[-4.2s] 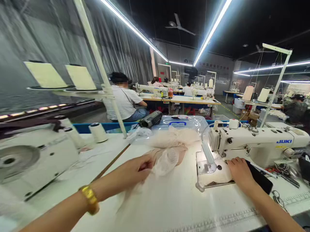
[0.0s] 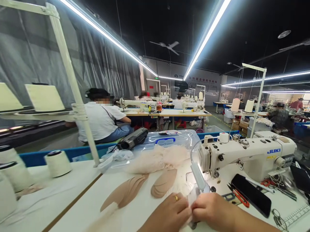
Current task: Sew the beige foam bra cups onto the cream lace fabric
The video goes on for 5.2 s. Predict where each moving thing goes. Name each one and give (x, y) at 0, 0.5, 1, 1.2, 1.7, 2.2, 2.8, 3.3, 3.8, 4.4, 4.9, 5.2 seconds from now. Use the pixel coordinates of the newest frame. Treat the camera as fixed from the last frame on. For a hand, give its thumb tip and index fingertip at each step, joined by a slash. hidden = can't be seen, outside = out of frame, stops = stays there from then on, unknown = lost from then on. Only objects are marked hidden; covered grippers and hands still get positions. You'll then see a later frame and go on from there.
cream lace piece with foam bra cup: (191, 209) (195, 197) (198, 196) (198, 195) (199, 200) (199, 198) (200, 199) (196, 186) outside outside outside outside
left hand: (181, 219)/(184, 225) (190, 210)/(192, 218) (194, 205)/(197, 213) (194, 205)/(198, 211) (197, 196)/(199, 203) (199, 189)/(200, 196) (198, 192)/(201, 198) (187, 185)/(194, 191) (177, 227)/outside outside/(184, 219) unknown
right hand: (193, 218)/(195, 220) (206, 207)/(200, 213) (209, 207)/(205, 214) (209, 207)/(206, 214) (211, 200)/(211, 207) (212, 197)/(211, 204) (213, 199)/(212, 206) (208, 197)/(208, 203) outside outside/(202, 209) outside/(204, 209) outside/(205, 210)

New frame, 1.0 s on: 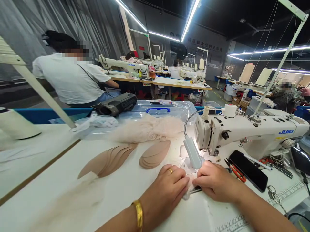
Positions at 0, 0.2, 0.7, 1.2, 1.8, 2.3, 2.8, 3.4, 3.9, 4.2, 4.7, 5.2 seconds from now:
cream lace piece with foam bra cup: (190, 175) (191, 175) (192, 179) (192, 177) (192, 177) (189, 164) outside outside outside outside (179, 231) (201, 198)
left hand: (185, 182)/(188, 187) (185, 182)/(190, 186) (190, 171)/(191, 177) (192, 164)/(193, 170) (191, 166)/(194, 171) (179, 159)/(187, 165) (160, 214)/(171, 212) (164, 230)/(171, 200) unknown
right hand: (202, 181)/(198, 188) (202, 181)/(198, 188) (204, 174)/(204, 181) (205, 172)/(205, 178) (207, 173)/(205, 179) (202, 172)/(201, 177) outside/(174, 219) outside/(194, 184) (190, 231)/(197, 184) (190, 227)/(198, 184) (196, 223)/(194, 200) (206, 174)/(201, 181)

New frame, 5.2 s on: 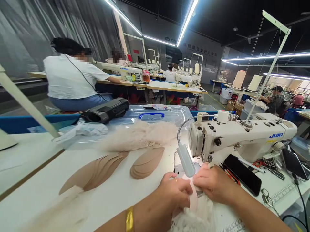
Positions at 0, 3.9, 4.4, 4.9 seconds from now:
cream lace piece with foam bra cup: (195, 208) hidden hidden (191, 183)
right hand: (201, 181)/(196, 189) (202, 172)/(203, 166) (198, 179)/(199, 181) (201, 177)/(200, 179)

